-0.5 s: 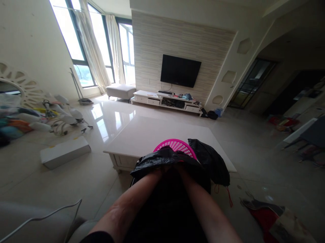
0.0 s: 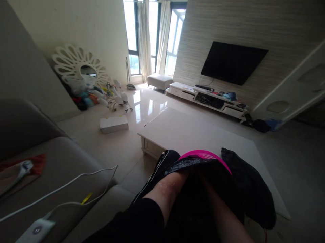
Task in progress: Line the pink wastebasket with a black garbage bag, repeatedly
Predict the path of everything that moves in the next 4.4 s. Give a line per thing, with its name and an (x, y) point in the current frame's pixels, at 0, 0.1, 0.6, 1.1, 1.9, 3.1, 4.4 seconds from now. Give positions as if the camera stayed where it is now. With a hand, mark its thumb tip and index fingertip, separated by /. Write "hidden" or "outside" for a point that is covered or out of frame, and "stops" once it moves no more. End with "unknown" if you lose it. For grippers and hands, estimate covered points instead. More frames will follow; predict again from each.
black garbage bag: (197, 172) (197, 172) (199, 175) (205, 186) (203, 170) (203, 170) (206, 123)
pink wastebasket: (207, 158) (207, 158) (205, 158) (207, 161) (198, 183) (203, 173) (202, 131)

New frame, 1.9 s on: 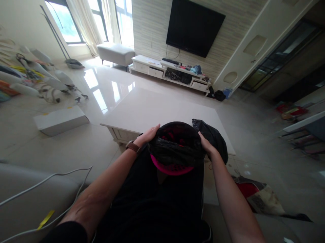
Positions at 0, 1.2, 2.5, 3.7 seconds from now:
black garbage bag: (177, 143) (177, 143) (175, 98) (177, 96)
pink wastebasket: (174, 155) (177, 146) (173, 107) (175, 102)
left hand: (161, 124)/(165, 132) (160, 165)/(160, 157) (167, 107)/(161, 102) (167, 104)/(164, 105)
right hand: (198, 132)/(193, 137) (190, 171)/(194, 161) (181, 113)/(187, 107) (184, 107)/(185, 108)

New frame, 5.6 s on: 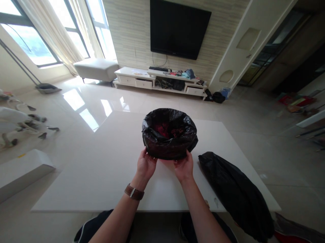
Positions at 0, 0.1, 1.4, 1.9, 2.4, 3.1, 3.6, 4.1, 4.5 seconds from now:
left hand: (148, 147)/(150, 146) (147, 147)/(150, 145) (156, 145)/(156, 145) (156, 146)/(154, 145) (160, 148)/(157, 148) (157, 147)/(155, 148) (158, 149)/(156, 147) (152, 146)/(154, 144) (151, 148)/(153, 146)
right hand: (185, 149)/(181, 148) (184, 149)/(181, 149) (179, 152)/(182, 149) (181, 151)/(183, 150) (178, 157)/(178, 154) (176, 154)/(176, 151) (181, 156)/(182, 152) unknown

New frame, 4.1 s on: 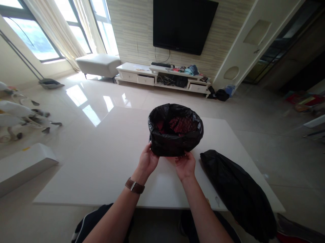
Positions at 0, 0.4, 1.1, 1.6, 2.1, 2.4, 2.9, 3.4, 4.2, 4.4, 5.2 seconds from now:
left hand: (152, 142)/(154, 140) (151, 144)/(153, 142) (153, 146)/(152, 148) (157, 148)/(156, 148) (157, 145)/(156, 145) (153, 146)/(154, 144) (150, 143)/(153, 140) (153, 144)/(153, 144) (156, 147)/(155, 145) (156, 150)/(154, 149) (160, 148)/(159, 148)

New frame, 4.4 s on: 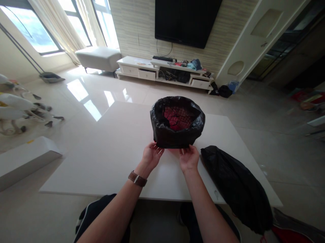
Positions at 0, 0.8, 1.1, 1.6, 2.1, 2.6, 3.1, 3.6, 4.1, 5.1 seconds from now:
right hand: (188, 145)/(189, 144) (184, 145)/(186, 144) (182, 144)/(184, 142) (181, 143)/(181, 143) (181, 144)/(183, 143) (179, 145)/(181, 143) (178, 145)/(181, 143) (178, 145)/(180, 143) (179, 145)/(181, 145) (177, 147)/(180, 146)

